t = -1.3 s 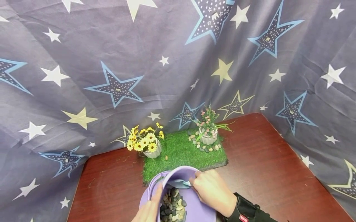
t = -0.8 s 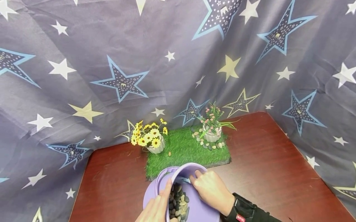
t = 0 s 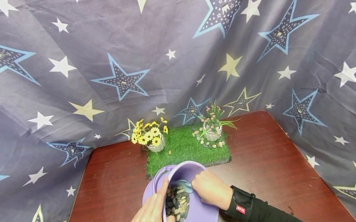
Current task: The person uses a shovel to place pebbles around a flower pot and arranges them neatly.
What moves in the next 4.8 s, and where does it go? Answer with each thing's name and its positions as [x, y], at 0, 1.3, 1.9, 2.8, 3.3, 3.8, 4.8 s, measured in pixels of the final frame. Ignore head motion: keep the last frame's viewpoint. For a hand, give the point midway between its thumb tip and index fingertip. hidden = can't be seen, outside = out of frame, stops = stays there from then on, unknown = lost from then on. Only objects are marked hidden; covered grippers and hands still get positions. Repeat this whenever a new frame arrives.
purple plastic bucket: [184, 195] [182, 195] [164, 195] [146, 197] hidden hidden [137, 200]
light blue plastic shovel: [185, 186] [184, 188] [185, 182] [188, 165] [186, 141] [178, 136] [180, 138]
scoopful of small pebbles: hidden [175, 191] [173, 186] [177, 167] [179, 141] [173, 137] [169, 133]
left hand: [164, 194] [152, 194] [129, 195] [112, 202] unknown
right hand: [192, 188] [189, 193] [190, 186] [193, 171] [185, 147] [177, 143] [181, 141]

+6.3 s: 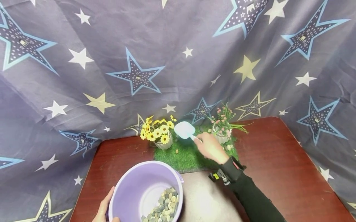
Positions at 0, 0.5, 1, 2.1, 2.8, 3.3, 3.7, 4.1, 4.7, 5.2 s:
purple plastic bucket: [146, 195] [183, 194] [186, 197] [181, 195] [140, 197] [140, 197] [140, 197] [141, 197] [141, 197] [149, 196]
light blue plastic shovel: [187, 132] [183, 187] [187, 183] [192, 183] [199, 151] [185, 144] [182, 143] [183, 142] [186, 145] [194, 139]
scoopful of small pebbles: hidden hidden hidden [180, 187] [188, 151] [181, 144] [179, 144] [176, 146] stops
left hand: [112, 200] [154, 193] [171, 193] [150, 193] [108, 203] [108, 203] [109, 202] [108, 203] [109, 202] [115, 201]
right hand: [187, 142] [189, 186] [193, 186] [201, 184] [202, 157] [185, 150] [182, 149] [184, 148] [186, 152] [198, 147]

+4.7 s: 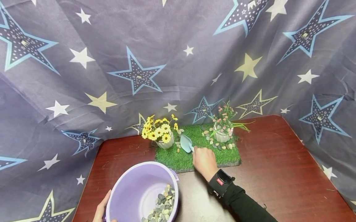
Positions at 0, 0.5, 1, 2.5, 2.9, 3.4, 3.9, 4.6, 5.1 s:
purple plastic bucket: [142, 196] [150, 195] [182, 197] [186, 197] [186, 197] [185, 199] [183, 197] [183, 196] [166, 195]
light blue plastic shovel: [187, 144] [195, 137] [187, 181] [192, 190] [190, 194] [196, 201] [195, 194] [194, 193] [205, 170]
few dark pebbles: hidden hidden hidden hidden hidden hidden [181, 196] [180, 194] [189, 169]
left hand: [111, 201] [117, 200] [162, 195] [170, 194] [172, 194] [174, 195] [167, 194] [160, 195] [129, 194]
right hand: [187, 151] [199, 146] [190, 183] [194, 193] [196, 198] [199, 205] [197, 198] [198, 197] [209, 176]

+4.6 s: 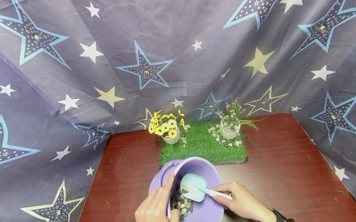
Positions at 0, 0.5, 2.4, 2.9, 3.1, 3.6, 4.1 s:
purple plastic bucket: [189, 192] [172, 189] hidden hidden hidden [170, 192] [178, 193]
light blue plastic shovel: [200, 189] [211, 166] [186, 156] [186, 157] [185, 152] [169, 191] [183, 180]
few dark pebbles: [186, 189] [195, 166] [177, 148] stops
left hand: [166, 189] [136, 187] unknown
right hand: [203, 193] [215, 173] [183, 160] [184, 162] [185, 161] [173, 188] [186, 186]

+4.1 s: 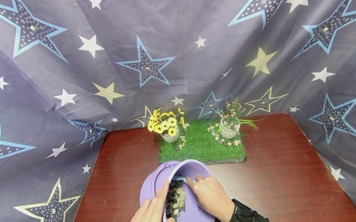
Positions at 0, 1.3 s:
purple plastic bucket: [180, 193] [170, 191]
light blue plastic shovel: [182, 179] [190, 178]
left hand: [165, 197] [137, 191]
right hand: [186, 185] [196, 183]

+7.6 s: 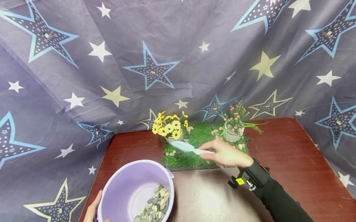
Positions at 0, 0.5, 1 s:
purple plastic bucket: hidden [163, 192] [171, 194]
light blue plastic shovel: [188, 148] [173, 188] [173, 183]
right hand: [191, 156] [178, 189] [180, 183]

